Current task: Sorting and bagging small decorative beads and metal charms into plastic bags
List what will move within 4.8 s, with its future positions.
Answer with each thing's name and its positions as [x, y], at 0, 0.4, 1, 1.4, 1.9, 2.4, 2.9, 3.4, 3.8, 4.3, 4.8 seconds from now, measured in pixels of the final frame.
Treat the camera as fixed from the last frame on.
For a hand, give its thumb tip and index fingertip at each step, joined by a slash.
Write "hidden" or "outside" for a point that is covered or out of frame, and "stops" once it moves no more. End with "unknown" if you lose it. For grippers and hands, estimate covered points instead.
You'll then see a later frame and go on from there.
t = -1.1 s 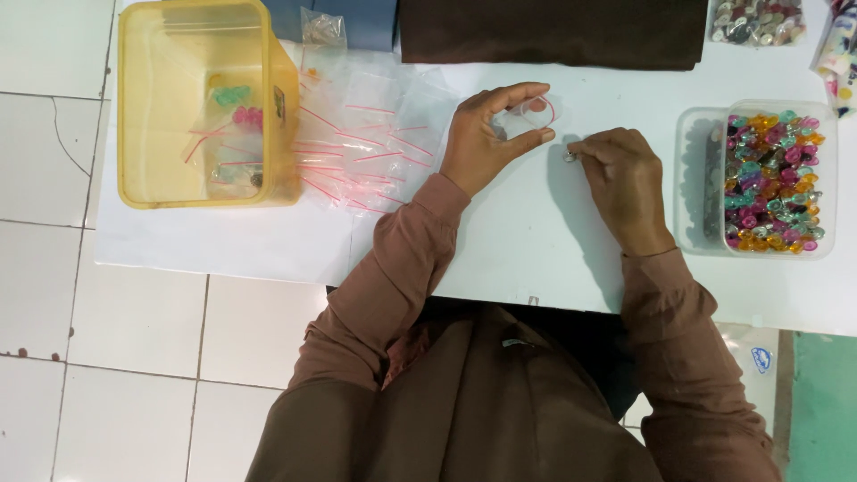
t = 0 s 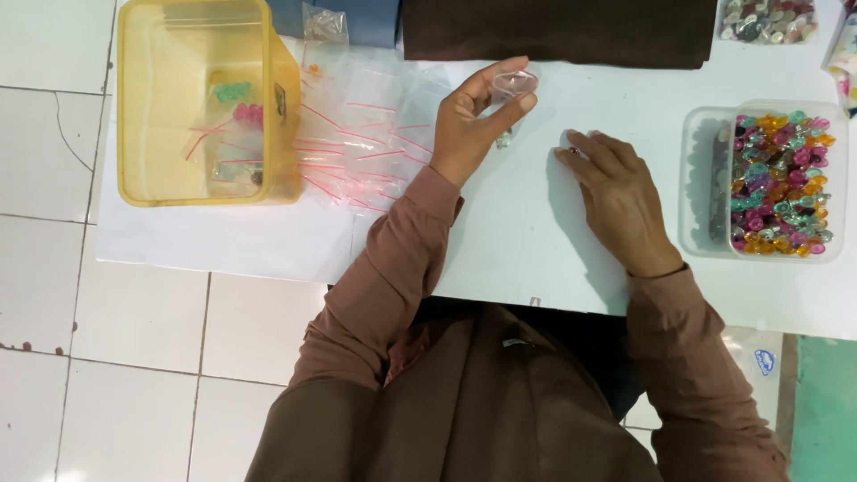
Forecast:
small clear zip bag of metal charms: [510, 104] [520, 107] [529, 119] [524, 124] [527, 127] [540, 132] [542, 137] [554, 121] [579, 93] [533, 90] [524, 99]
small silver metal charm: [572, 151] [567, 168] [569, 121] hidden hidden hidden hidden hidden hidden hidden hidden
left hand: [532, 99]/[524, 63] [549, 120]/[541, 83] [554, 137]/[548, 90] [556, 139]/[550, 97] [520, 88]/[559, 91] [544, 107]/[546, 103] [548, 117]/[549, 117] [558, 136]/[545, 86] [545, 115]/[538, 74] [505, 75]/[521, 48] [514, 87]/[513, 58]
right hand: [577, 170]/[561, 150] [576, 170]/[568, 162] [584, 123]/[568, 121] [561, 105]/[542, 101] [533, 138]/[535, 128] [560, 112]/[559, 113] [559, 115]/[560, 119] [591, 98]/[585, 104] [624, 88]/[610, 98] [544, 126]/[542, 123] [571, 106]/[554, 100]

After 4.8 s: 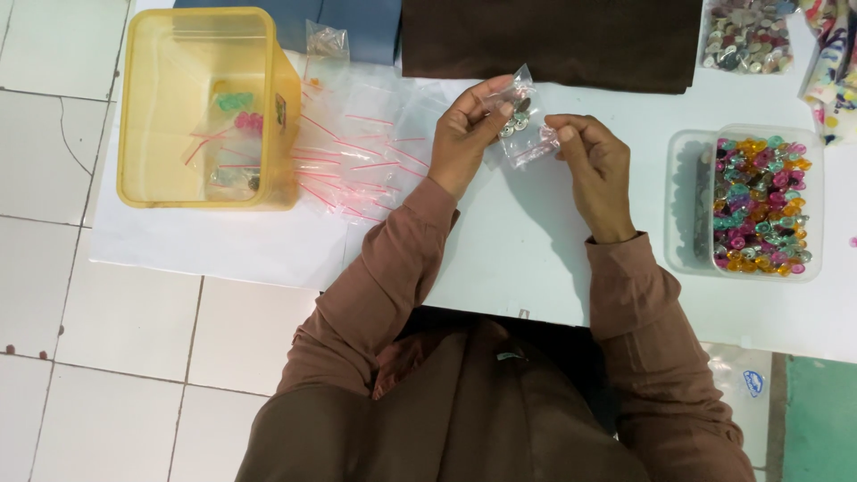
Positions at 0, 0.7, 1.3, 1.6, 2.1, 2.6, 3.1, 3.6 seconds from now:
small clear zip bag of metal charms: [520, 119] [546, 117] [531, 150] [532, 151] [525, 152] [528, 161] [297, 212] [204, 151]
left hand: [510, 107]/[510, 80] [531, 132]/[525, 92] [539, 127]/[540, 118] [539, 126]/[541, 122] [532, 117]/[538, 113] [523, 148]/[534, 140] [253, 220]/[246, 211] [236, 176]/[238, 176]
right hand: [565, 127]/[548, 121] [580, 118]/[593, 100] [542, 136]/[550, 130] [546, 132]/[550, 133] [539, 137]/[541, 135] [514, 172]/[516, 164] [297, 183]/[288, 179] [380, 156]/[354, 141]

